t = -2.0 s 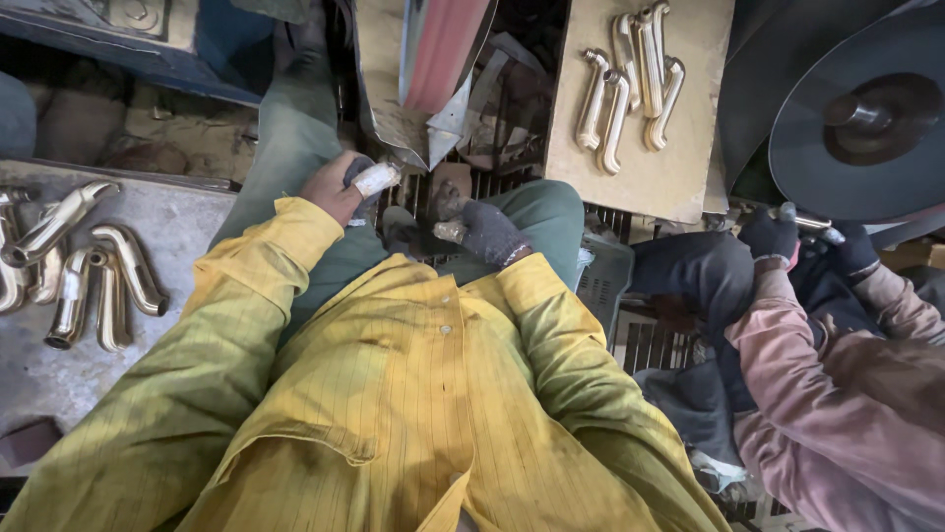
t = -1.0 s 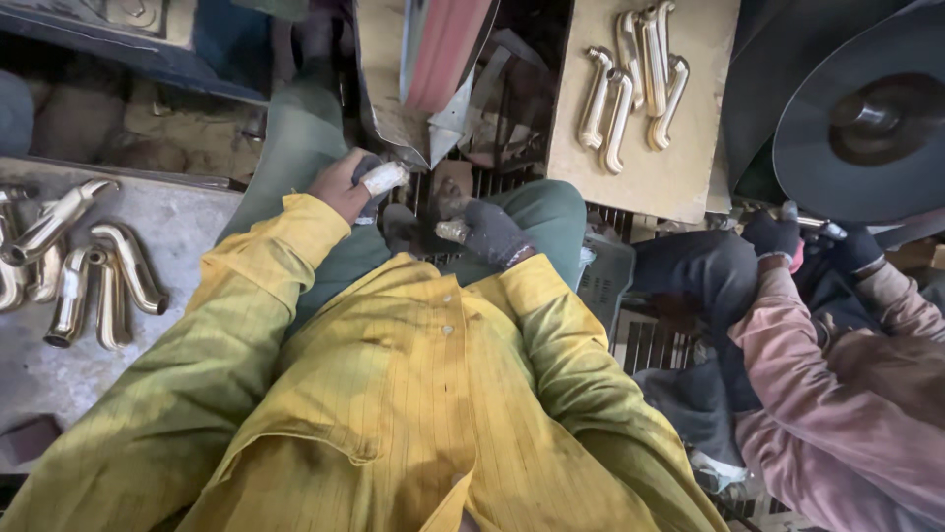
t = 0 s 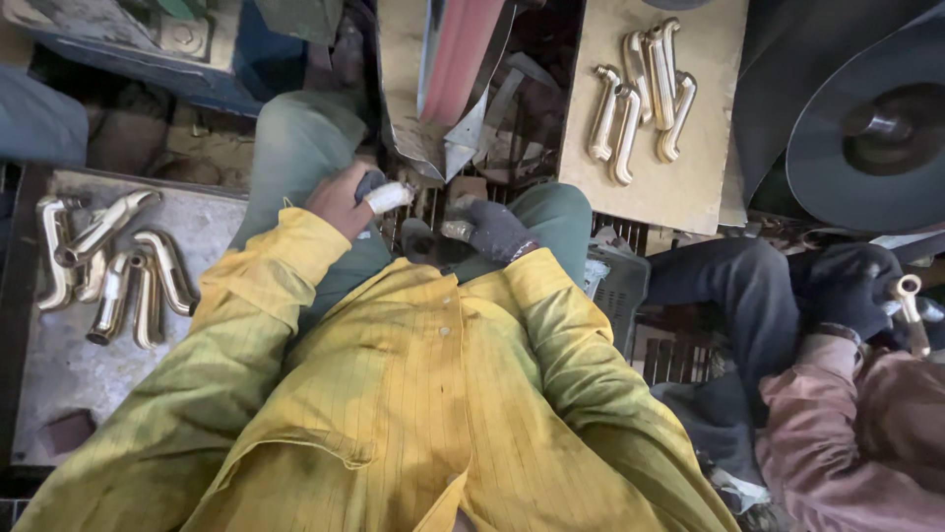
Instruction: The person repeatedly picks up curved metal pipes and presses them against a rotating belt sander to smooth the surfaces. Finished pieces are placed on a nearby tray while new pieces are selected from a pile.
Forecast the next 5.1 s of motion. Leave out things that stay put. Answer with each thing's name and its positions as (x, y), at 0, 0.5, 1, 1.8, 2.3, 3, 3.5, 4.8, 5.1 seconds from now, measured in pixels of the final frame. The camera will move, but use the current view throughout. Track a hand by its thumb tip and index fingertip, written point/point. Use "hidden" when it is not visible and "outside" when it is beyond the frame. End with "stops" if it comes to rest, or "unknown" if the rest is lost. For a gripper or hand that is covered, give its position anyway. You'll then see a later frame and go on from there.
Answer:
curved brass pipe: (58, 251) (58, 251) (58, 251) (58, 251) (58, 251) (58, 251) (33, 284) (104, 357) (130, 366)
curved brass pipe: (111, 299) (111, 299) (111, 299) (111, 299) (111, 299) (140, 315) (110, 303) stops
curved brass pipe: (146, 301) (146, 301) (146, 301) (146, 301) (146, 301) (168, 308) (133, 288) stops
left hand: (380, 199)/(373, 179) (393, 191)/(383, 171) (388, 190)/(378, 174) (221, 278)/(193, 256) (113, 345)/(80, 360) (198, 359)/(196, 341) (82, 313)/(67, 301) (190, 360)/(141, 381) (214, 368)/(174, 388)
right hand: (447, 231)/(451, 212) (443, 236)/(452, 224) (445, 238)/(453, 224) (450, 247)/(452, 231) (450, 249)/(454, 235) (448, 249)/(452, 237) (452, 248)/(457, 236) (447, 242)/(451, 228) (446, 244)/(451, 229)

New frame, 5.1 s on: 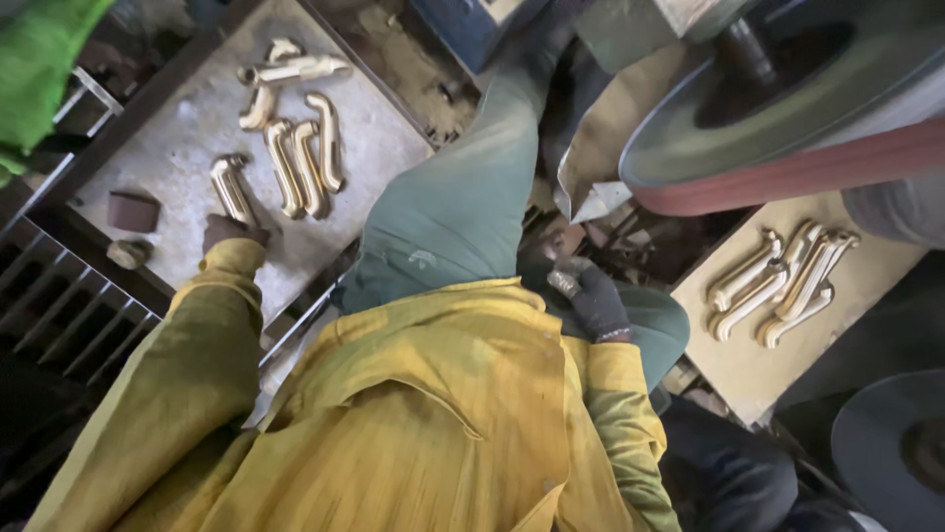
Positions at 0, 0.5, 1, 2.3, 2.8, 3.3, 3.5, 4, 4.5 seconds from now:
curved brass pipe: (233, 195) (259, 174) (529, 289) (653, 264) (656, 268) (663, 264) (666, 265) (647, 266) (664, 278)
left hand: (271, 231)/(226, 223) (274, 196)/(255, 190) (518, 257)/(538, 243) (561, 232)/(581, 188) (567, 246)/(593, 199) (564, 193)/(563, 188) (564, 198)/(575, 176) (561, 197)/(562, 201) (557, 226)/(571, 217)
right hand: (553, 279)/(560, 268) (551, 274)/(568, 254) (548, 300)/(573, 260) (647, 323)/(657, 277) (717, 325)/(649, 268) (659, 331)/(677, 270) (689, 329)/(660, 270) (680, 312)/(680, 276) (731, 319)/(689, 268)

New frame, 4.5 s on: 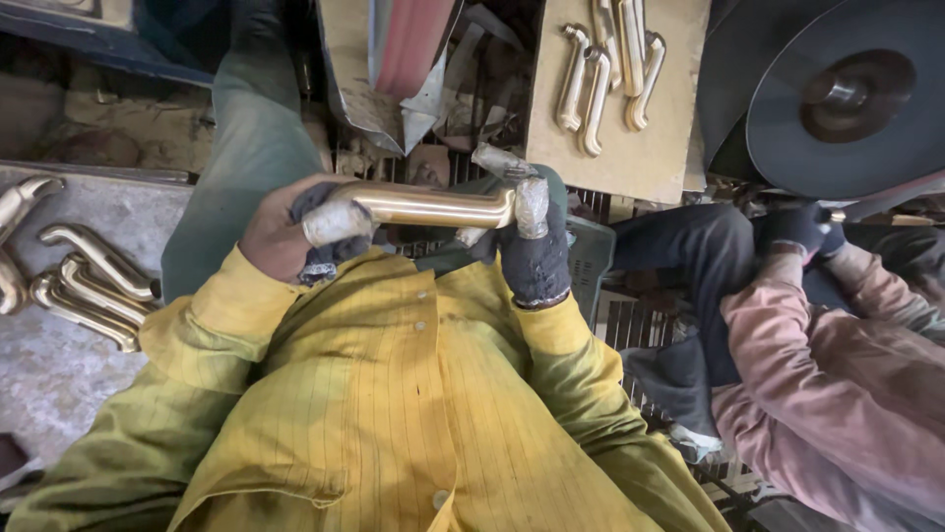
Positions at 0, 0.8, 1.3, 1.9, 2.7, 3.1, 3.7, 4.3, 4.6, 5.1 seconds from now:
curved brass pipe: (424, 205) (438, 204) (429, 195) (412, 201) (410, 191) (453, 205) (414, 257) (445, 180) (415, 179) (424, 170)
left hand: (348, 216)/(364, 194) (386, 283)/(384, 201) (371, 261)/(372, 185) (325, 238)/(354, 184) (345, 231)/(344, 171) (415, 289)/(408, 222) (377, 245)/(378, 201) (379, 182)/(380, 152) (376, 168)/(381, 152) (383, 167)/(386, 150)
right hand: (537, 183)/(492, 159) (569, 168)/(501, 140) (512, 205)/(517, 136) (473, 224)/(509, 132) (469, 219)/(506, 129) (457, 203)/(430, 189) (427, 261)/(397, 241) (459, 229)/(486, 174) (407, 236)/(427, 185) (405, 206)/(434, 153)

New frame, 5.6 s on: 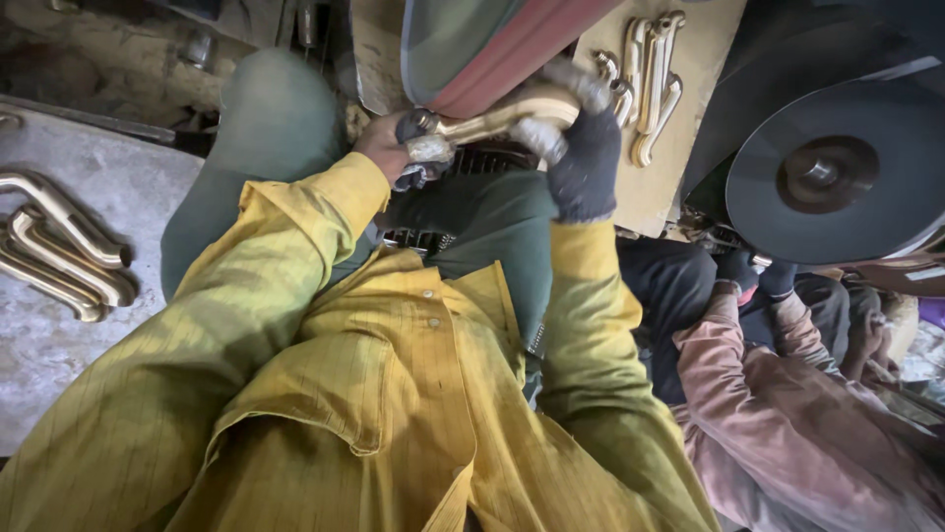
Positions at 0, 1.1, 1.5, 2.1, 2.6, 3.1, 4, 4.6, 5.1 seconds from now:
curved brass pipe: (495, 120) (440, 121) (501, 159) (478, 134) (473, 133) (465, 133) (467, 126) (450, 133) (448, 127)
left hand: (440, 144)/(441, 134) (440, 138)/(445, 127) (434, 183)/(428, 126) (426, 147)/(396, 86) (432, 142)/(403, 80) (433, 138)/(401, 82) (423, 135)/(396, 67) (403, 133)/(377, 84) (407, 129)/(381, 76)
right hand: (516, 125)/(551, 70) (439, 116)/(440, 119) (570, 183)/(566, 144) (503, 167)/(530, 135) (500, 170)/(518, 133) (518, 142)/(503, 147) (503, 163)/(515, 122) (502, 139)/(488, 153) (489, 148)/(482, 129)

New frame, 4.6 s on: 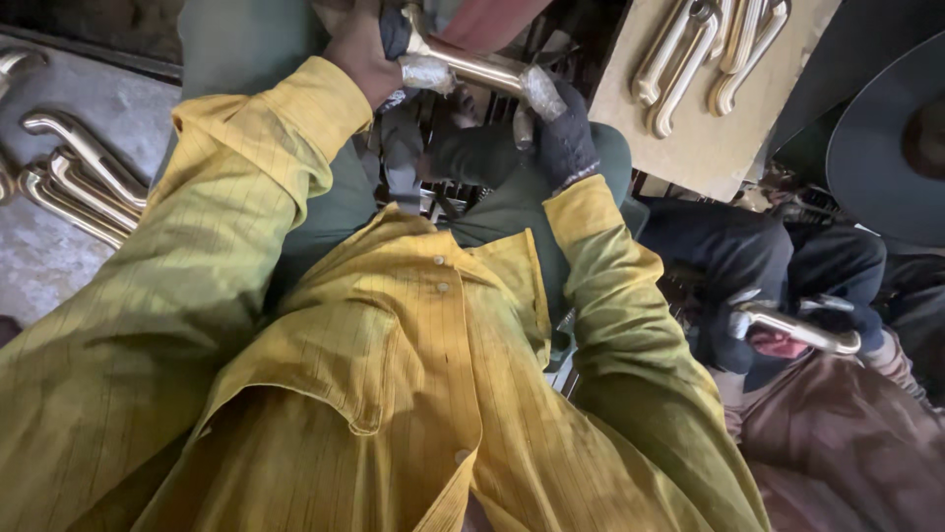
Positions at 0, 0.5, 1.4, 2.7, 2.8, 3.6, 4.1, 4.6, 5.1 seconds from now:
curved brass pipe: (475, 66) (472, 57) (476, 61) (469, 55) (467, 62) (435, 62) (456, 62) (466, 71) (459, 73)
left hand: (424, 65)/(397, 6) (427, 60)/outside (398, 41)/outside (384, 44)/(383, 39) (389, 43)/(389, 38) (383, 21)/(377, 25) (379, 17)/(374, 22) (415, 36)/outside (404, 31)/(400, 3)
right hand: (532, 74)/(516, 91) (515, 83)/(511, 62) (522, 62)/(490, 87) (495, 104)/(522, 51) (493, 107)/(523, 54) (498, 83)/(482, 82) (492, 103)/(502, 67) (516, 98)/(515, 81) (520, 89)/(494, 102)

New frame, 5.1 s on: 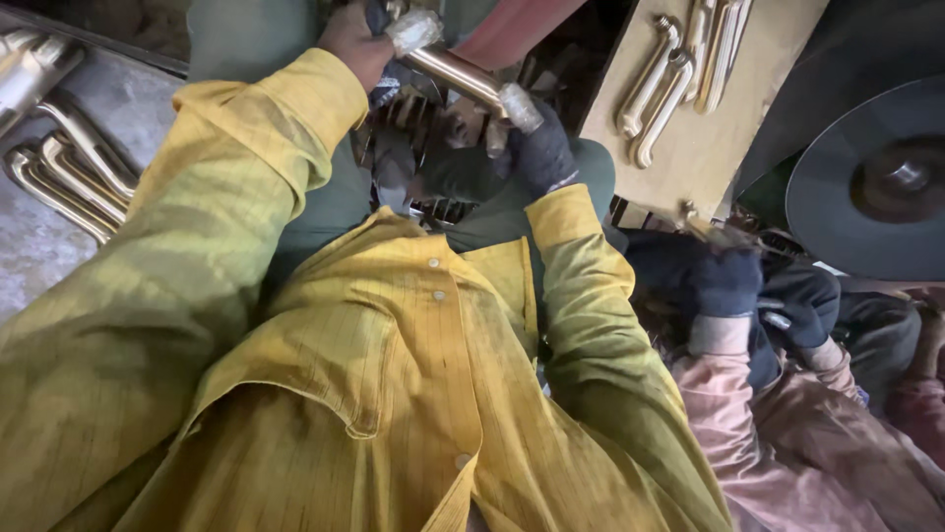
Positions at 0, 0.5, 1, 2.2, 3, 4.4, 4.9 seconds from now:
curved brass pipe: (455, 74) (466, 113) (498, 121) (732, 178) (727, 237) hidden hidden
left hand: (400, 33)/(397, 5) (434, 141)/(459, 44) (467, 182)/(498, 86) (337, 140)/(326, 87) (423, 159)/(402, 128) (437, 133)/(417, 90) (429, 137)/(417, 104)
right hand: (515, 93)/(488, 105) (455, 224)/(484, 145) (463, 196)/(519, 140) (685, 188)/(718, 182) (508, 212)/(506, 186) (480, 220)/(480, 210) (480, 214)/(475, 207)

